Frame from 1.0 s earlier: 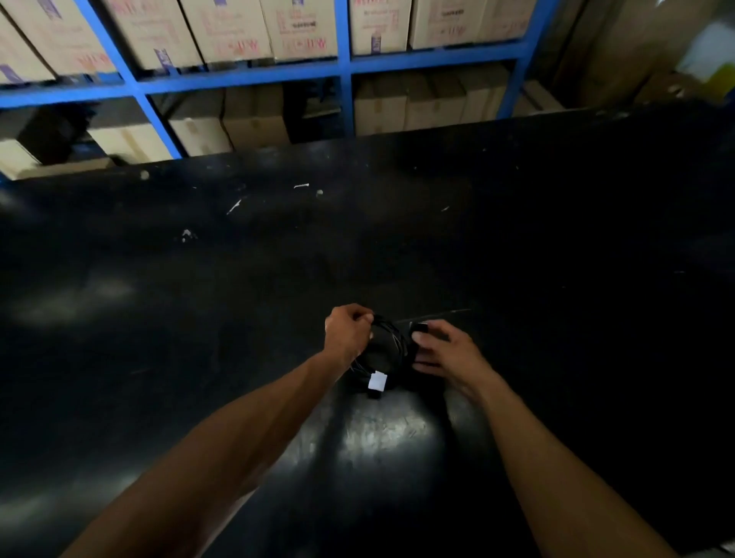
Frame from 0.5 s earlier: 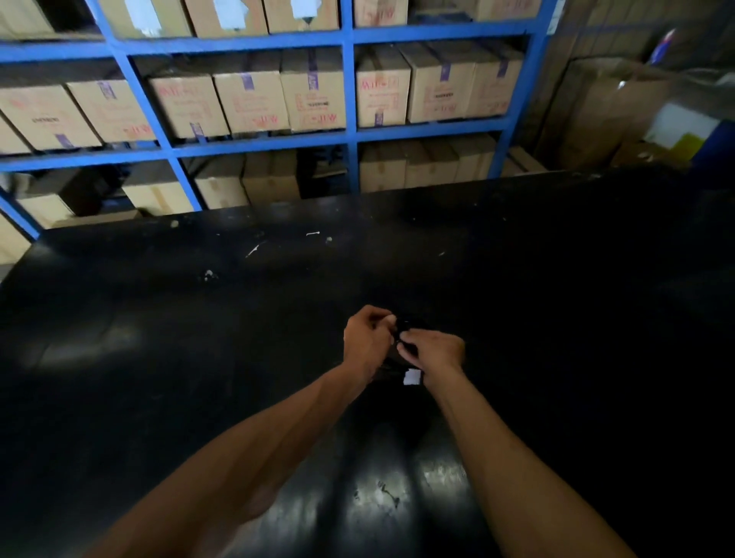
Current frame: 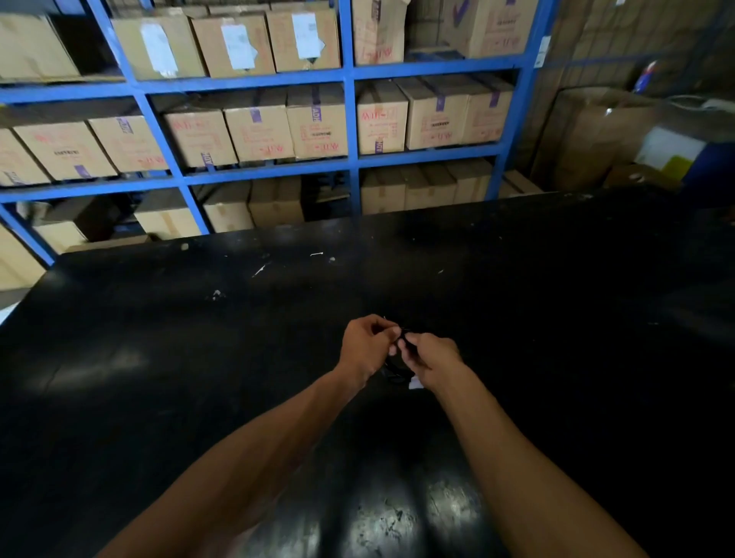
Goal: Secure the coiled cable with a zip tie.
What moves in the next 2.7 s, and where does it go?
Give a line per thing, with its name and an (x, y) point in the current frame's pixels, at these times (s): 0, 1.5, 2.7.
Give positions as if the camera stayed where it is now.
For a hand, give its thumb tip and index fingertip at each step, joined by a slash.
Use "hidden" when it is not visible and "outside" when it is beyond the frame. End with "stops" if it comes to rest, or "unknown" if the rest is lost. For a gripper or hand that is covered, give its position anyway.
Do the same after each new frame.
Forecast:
coiled black cable with white tag: (399, 359) (401, 356) (362, 379)
thin black zip tie: hidden (426, 333) (411, 362)
left hand: (393, 331)/(397, 331) (394, 357)/(394, 345) (351, 369)/(344, 372)
right hand: (403, 340)/(400, 338) (431, 336)/(425, 328) (393, 373)/(386, 367)

